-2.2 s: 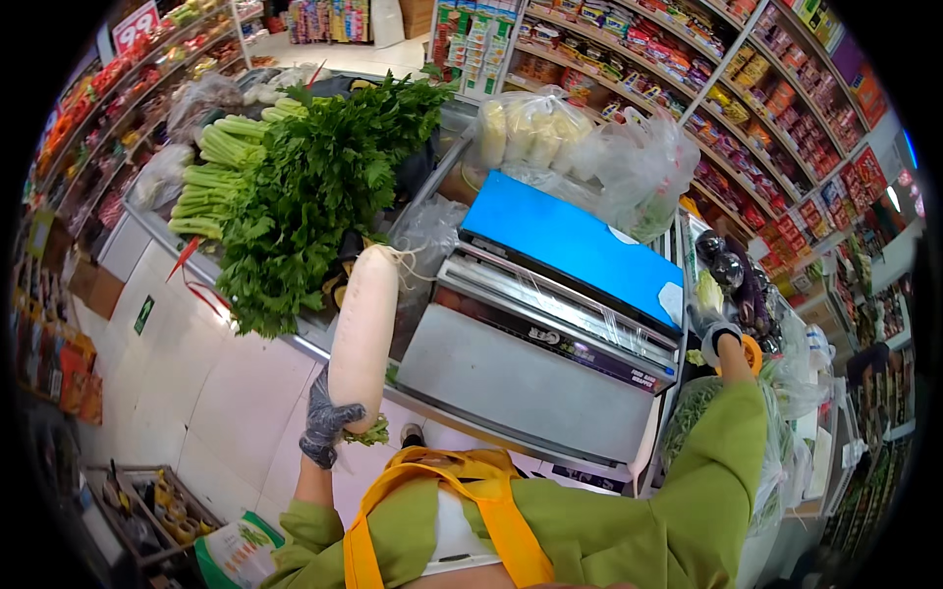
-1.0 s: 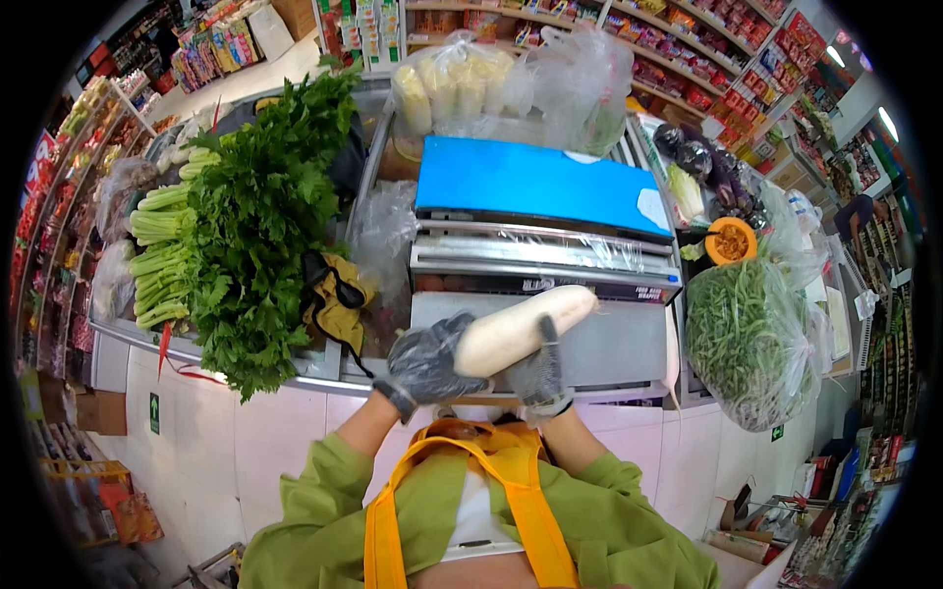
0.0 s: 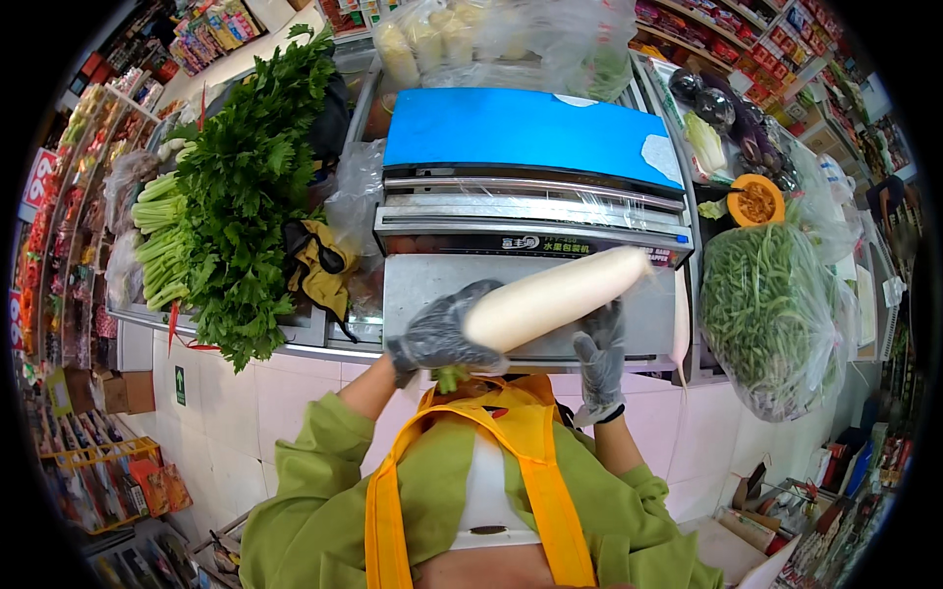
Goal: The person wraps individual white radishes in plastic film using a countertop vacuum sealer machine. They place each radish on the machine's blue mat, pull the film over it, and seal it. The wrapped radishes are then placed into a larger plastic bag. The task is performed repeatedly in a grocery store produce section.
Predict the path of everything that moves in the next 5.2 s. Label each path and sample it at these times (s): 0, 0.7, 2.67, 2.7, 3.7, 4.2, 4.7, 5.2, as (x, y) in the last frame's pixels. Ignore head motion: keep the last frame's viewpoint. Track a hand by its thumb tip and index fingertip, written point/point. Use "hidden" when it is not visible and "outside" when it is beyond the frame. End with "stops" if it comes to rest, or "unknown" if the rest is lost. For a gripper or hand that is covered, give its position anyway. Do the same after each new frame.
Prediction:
white radish with leafy top: (554, 300) (727, 237) (544, 140) (542, 140) (554, 140) (554, 140) (554, 140) (524, 136)
clear plastic wrapping film: (553, 203) (553, 203) (553, 203) (553, 203) (571, 174) (582, 180) (542, 212) (525, 209)
left hand: (504, 362)/(506, 291) (513, 231)/(507, 194) (491, 160)/(505, 114) (490, 160)/(506, 113) (456, 130)/(465, 133) (456, 158)/(461, 164) (466, 248)/(467, 256) (477, 236)/(479, 264)
right hand: (569, 332)/(604, 287) (727, 258)/(709, 234) (591, 173)/(576, 110) (592, 174)/(578, 111) (664, 167)/(661, 177) (672, 197)/(666, 182) (625, 202)/(637, 150) (570, 173)/(557, 101)

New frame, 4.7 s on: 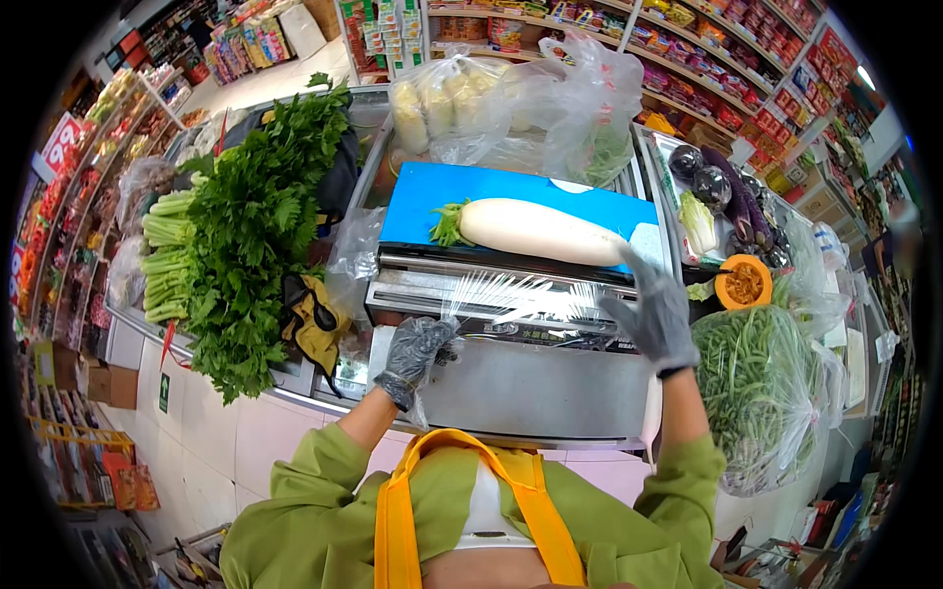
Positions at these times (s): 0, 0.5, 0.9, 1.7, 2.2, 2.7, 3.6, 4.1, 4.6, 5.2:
white radish with leafy top: (539, 233) (517, 224) (522, 226) (527, 226) (515, 220) (541, 229) stops
clear plastic wrapping film: (523, 305) (512, 301) (530, 305) (529, 306) (537, 312) (554, 318) (543, 245) (545, 245) (546, 242) (538, 244)
left hand: (452, 327)/(452, 333) (463, 317)/(462, 342) (461, 320)/(461, 343) (465, 320)/(470, 336) (467, 312)/(472, 329) (465, 316)/(469, 332) (458, 178)/(466, 180) (457, 180)/(464, 179) (493, 237)/(503, 191) (486, 243)/(506, 197)
right hand: (606, 297)/(623, 247) (558, 263)/(554, 190) (608, 292)/(629, 264) (531, 259)/(513, 202) (522, 249)/(507, 186) (637, 321)/(655, 336) (639, 215)/(628, 215) (642, 221)/(625, 218) (628, 214)/(607, 222) (576, 271)/(582, 218)

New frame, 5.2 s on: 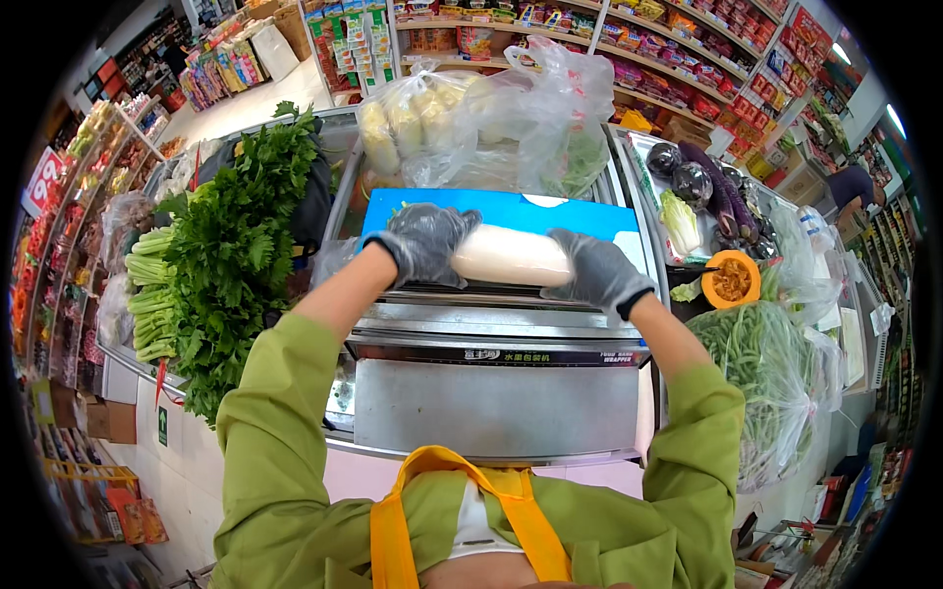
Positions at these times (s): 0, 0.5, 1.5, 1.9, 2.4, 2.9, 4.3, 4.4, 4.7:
white radish with leafy top: (507, 256) (509, 347) (500, 374) (484, 379) (487, 381) (488, 378) (500, 380) (503, 382) (507, 382)
clear plastic wrapping film: (510, 265) (514, 342) (493, 366) (482, 373) (484, 377) (481, 373) (502, 374) (505, 376) (513, 377)
left hand: (456, 269)/(473, 220) (453, 346)/(470, 312) (449, 426)/(475, 406) (438, 377)/(451, 342) (453, 391)/(463, 356) (453, 393)/(446, 351) (449, 410)/(440, 360) (454, 409)/(436, 346) (468, 399)/(476, 356)
right hand: (551, 289)/(553, 234) (563, 367)/(570, 313) (516, 365)/(498, 335) (507, 380)/(496, 339) (506, 402)/(499, 347) (498, 393)/(489, 346) (553, 397)/(569, 355) (555, 401)/(572, 358) (580, 400)/(593, 373)

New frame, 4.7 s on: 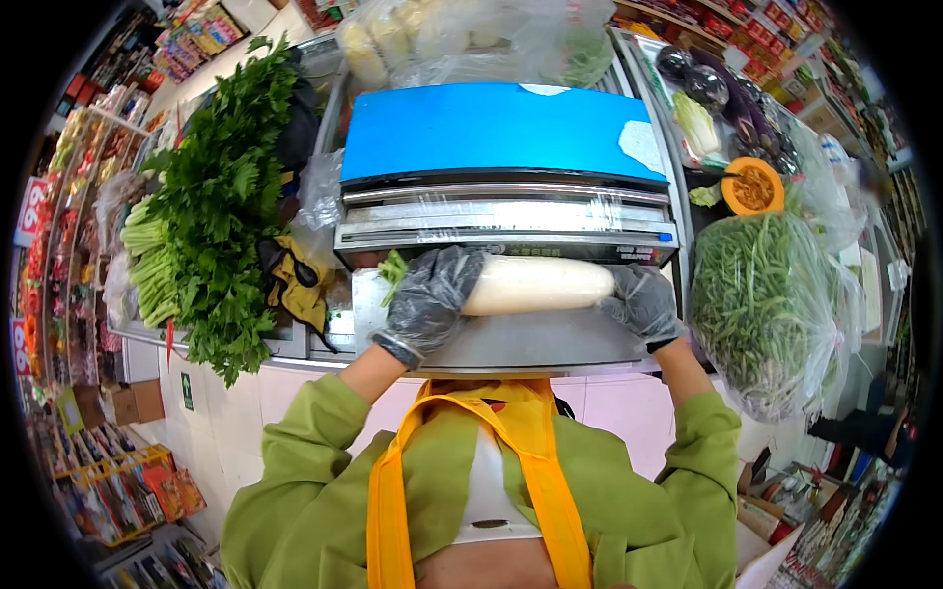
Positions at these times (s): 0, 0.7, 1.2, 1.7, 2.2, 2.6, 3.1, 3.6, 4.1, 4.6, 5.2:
white radish with leafy top: (516, 284) (507, 291) (508, 290) (518, 298) (516, 284) (510, 286) (500, 273) (513, 274) (502, 280) (572, 411) (702, 485)
clear plastic wrapping film: (522, 278) (502, 284) (508, 286) (518, 293) (511, 281) (501, 284) (496, 270) (507, 271) (494, 230) (494, 230) hidden
small blue slide cutter: (665, 237) (665, 237) (665, 237) (665, 237) (665, 237) (665, 237) (665, 237) (503, 223) (380, 245) (380, 245) hidden
left hand: (474, 304)/(479, 255) (471, 314)/(476, 264) (491, 317)/(493, 259) (495, 314)/(498, 268) (504, 324)/(486, 273) (497, 313)/(500, 253) (459, 278)/(480, 266) (483, 268)/(459, 253) (481, 271)/(461, 250) (538, 317)/(560, 302) (714, 450)/(724, 438)
right hand: (597, 305)/(609, 275) (510, 309)/(509, 276) (522, 313)/(524, 256) (544, 323)/(550, 269) (519, 302)/(519, 256) (526, 283)/(500, 263) (525, 302)/(504, 242) (502, 232)/(505, 221) (549, 305)/(531, 254) (576, 476)/(574, 402) (697, 533)/(681, 505)

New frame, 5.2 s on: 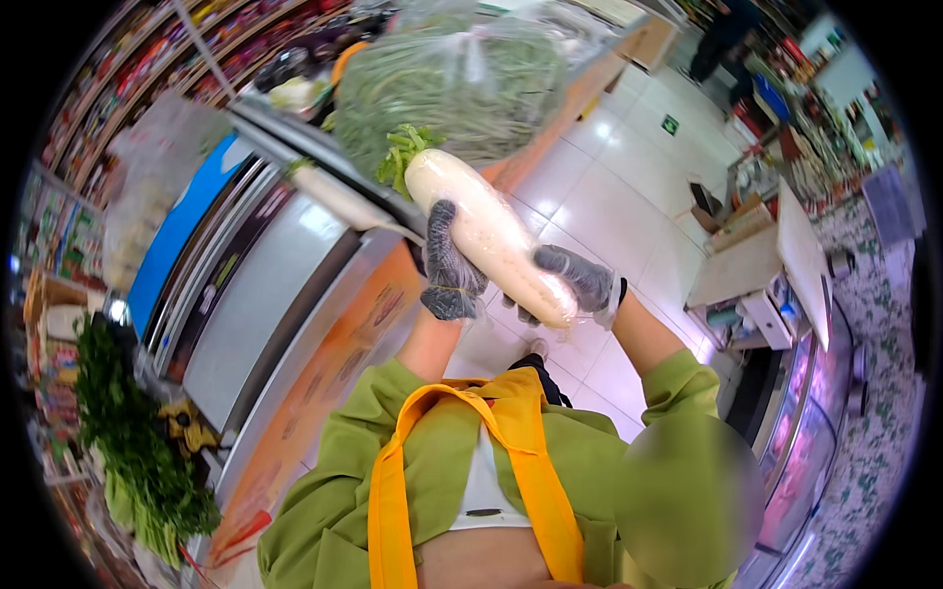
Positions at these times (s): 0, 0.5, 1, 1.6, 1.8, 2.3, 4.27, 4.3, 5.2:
white radish with leafy top: (488, 236) (699, 139) (679, 84) (634, 18) outside outside (589, 8) (589, 18) outside
white radish with leafy top: hidden (549, 38) (549, 38) (549, 38) (549, 38) (549, 38) (549, 38) (549, 38) (536, 54)
left hand: (443, 206)/(474, 192) (649, 120)/(635, 124) (675, 88)/(672, 83) (594, 8)/(591, 7) outside outside/(568, 2) (603, 21)/(584, 17) (602, 17)/(585, 14) (563, 70)/(549, 59)
right hand: (534, 265)/(504, 272) (681, 263)/(699, 240) (667, 150)/(658, 146) (634, 67)/(640, 55) (631, 46)/(628, 36) (608, 46)/(599, 43) (558, 12)/(555, 11) (559, 13)/(557, 10) (553, 62)/(526, 48)

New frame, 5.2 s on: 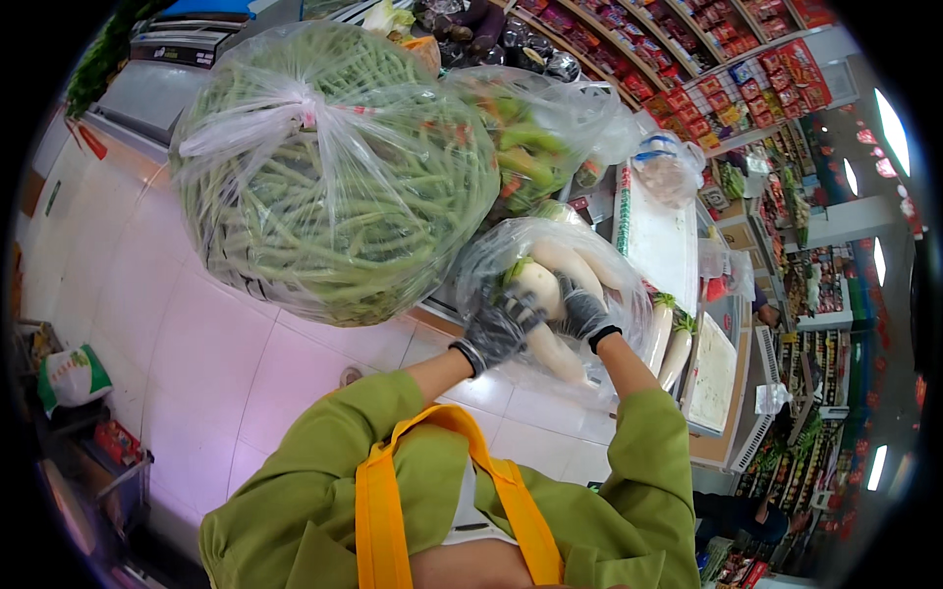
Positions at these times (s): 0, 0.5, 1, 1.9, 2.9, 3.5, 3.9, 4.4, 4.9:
white radish with leafy top: (542, 289) (604, 278) (645, 294) (108, 83) outside stops
clear plastic wrapping film: hidden hidden hidden hidden (183, 39) (171, 25) (185, 3) outside (198, 2)
left hand: (527, 336)/(537, 310) (567, 300)/(574, 262) (538, 293)/(523, 246) (94, 102)/(123, 84) (167, 24)/(160, 32) (163, 6)/(167, 6) outside outside outside
right hand: (544, 320)/(557, 274) (606, 319)/(627, 267) (632, 327)/(658, 266) (125, 101)/(127, 52) outside (227, 10)/(217, 16) outside outside outside

